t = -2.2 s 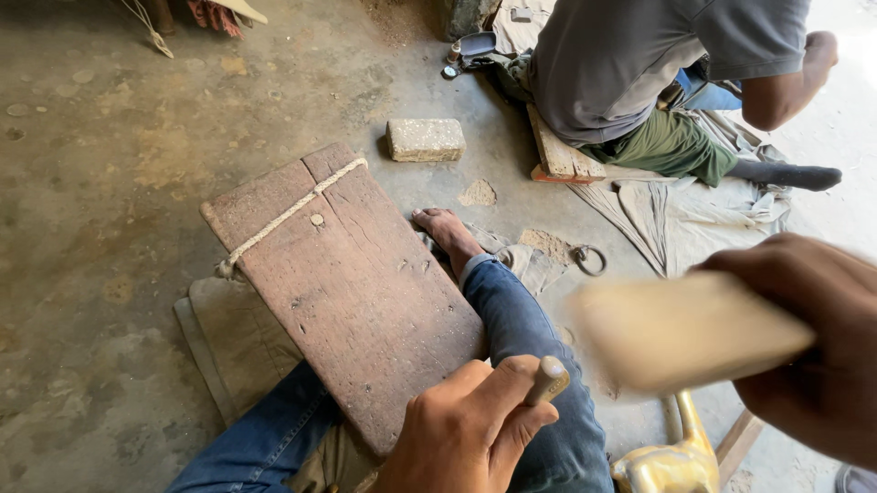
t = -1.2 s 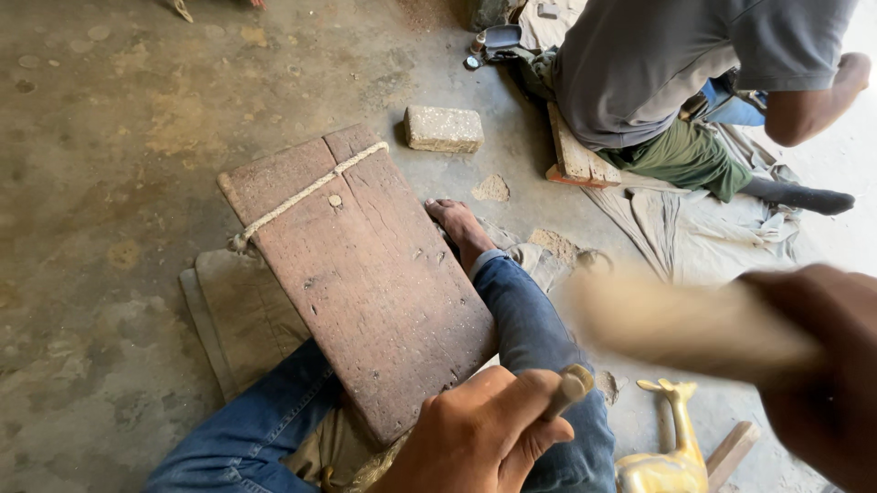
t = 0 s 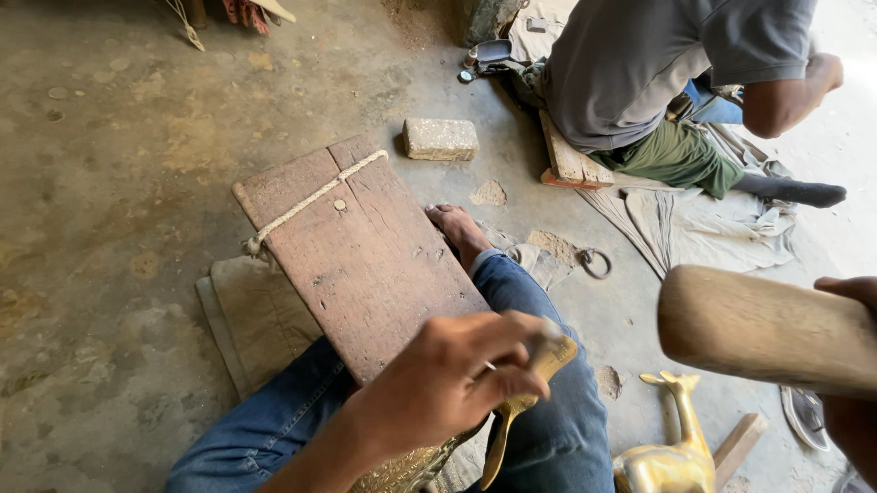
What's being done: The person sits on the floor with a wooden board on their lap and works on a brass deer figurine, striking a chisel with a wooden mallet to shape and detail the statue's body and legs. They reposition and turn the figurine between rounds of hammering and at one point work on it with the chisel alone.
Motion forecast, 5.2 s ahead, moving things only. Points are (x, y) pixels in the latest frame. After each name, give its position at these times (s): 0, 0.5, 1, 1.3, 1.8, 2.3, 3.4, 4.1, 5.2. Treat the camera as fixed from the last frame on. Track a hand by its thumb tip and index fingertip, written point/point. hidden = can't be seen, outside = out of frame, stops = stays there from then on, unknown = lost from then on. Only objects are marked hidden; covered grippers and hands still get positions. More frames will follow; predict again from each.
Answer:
wooden mallet: (788, 333) (759, 368) (711, 362) (805, 349) (702, 363) (784, 304) (697, 343) (719, 379) (699, 397)
metal chisel: (521, 351) (567, 390) (568, 394) (564, 385) (556, 379) (555, 369) (537, 353) (534, 276) (642, 401)
engraved brass deer figurine: (418, 463) (418, 463) (418, 463) (418, 463) (418, 463) (418, 463) (418, 463) (418, 463) (570, 471)
left hand: (543, 382)/(538, 340) (559, 416)/(578, 374) (557, 414)/(571, 378) (556, 406)/(570, 369) (551, 404)/(563, 365) (541, 395)/(561, 357) (532, 372)/(551, 339) (546, 304)/(536, 282) (673, 414)/(656, 396)
right hand: (754, 375)/(757, 316) (738, 373)/(740, 322) (731, 365)/(729, 319) (735, 372)/(728, 332) (720, 373)/(722, 315) (727, 376)/(736, 330) (706, 337)/(724, 319) (679, 417)/(702, 393) (667, 430)/(649, 388)

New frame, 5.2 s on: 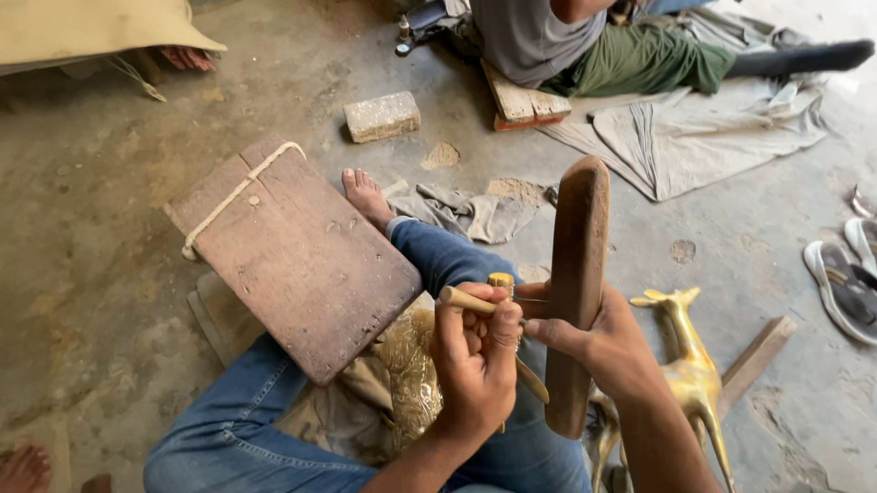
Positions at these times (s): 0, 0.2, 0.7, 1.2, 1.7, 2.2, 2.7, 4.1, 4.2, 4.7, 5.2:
wooden mallet: (577, 294) (613, 315) (700, 349) (713, 258) (694, 257) (701, 256) (750, 242) (782, 224) (671, 264) (711, 267) (694, 228)
metal chisel: (481, 305) (462, 265) (538, 239) (548, 248) (538, 257) (527, 262) (524, 267) (536, 265) (531, 264) (534, 259) (526, 264)
left hand: (511, 311)/(498, 298) (493, 273)/(479, 259) (552, 260)/(547, 215) (529, 261)/(567, 220) (531, 270)/(557, 239) (514, 278)/(542, 249) (515, 282)/(542, 247) (521, 279)/(538, 248) (522, 277)/(538, 243) (522, 279)/(547, 241) (512, 281)/(537, 249)
right hand: (538, 333)/(535, 298) (576, 340)/(580, 308) (653, 375)/(684, 342) (745, 283)/(759, 212) (739, 289)/(740, 215) (730, 297)/(738, 228) (712, 270)/(726, 197) (747, 281)/(728, 216) (751, 284)/(733, 223) (736, 289)/(727, 230) (709, 269)/(711, 213)

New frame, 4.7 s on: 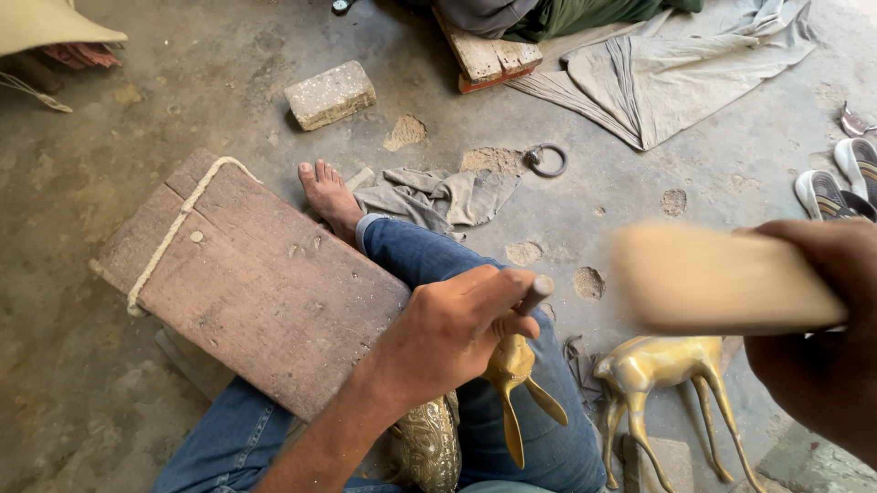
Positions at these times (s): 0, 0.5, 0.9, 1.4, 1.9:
wooden mallet: (733, 281) (712, 237) (718, 225) (638, 280) (690, 257)
metal chisel: (530, 299) (521, 302) (516, 304) (517, 315) (517, 315)
left hand: (519, 320)/(544, 281) (507, 320)/(533, 287) (515, 320)/(527, 294) (513, 324)/(529, 301) (507, 329)/(526, 307)
right hand: (763, 303)/(752, 239) (732, 284)/(733, 221) (721, 282)/(718, 206) (715, 299)/(715, 234) (694, 298)/(688, 246)

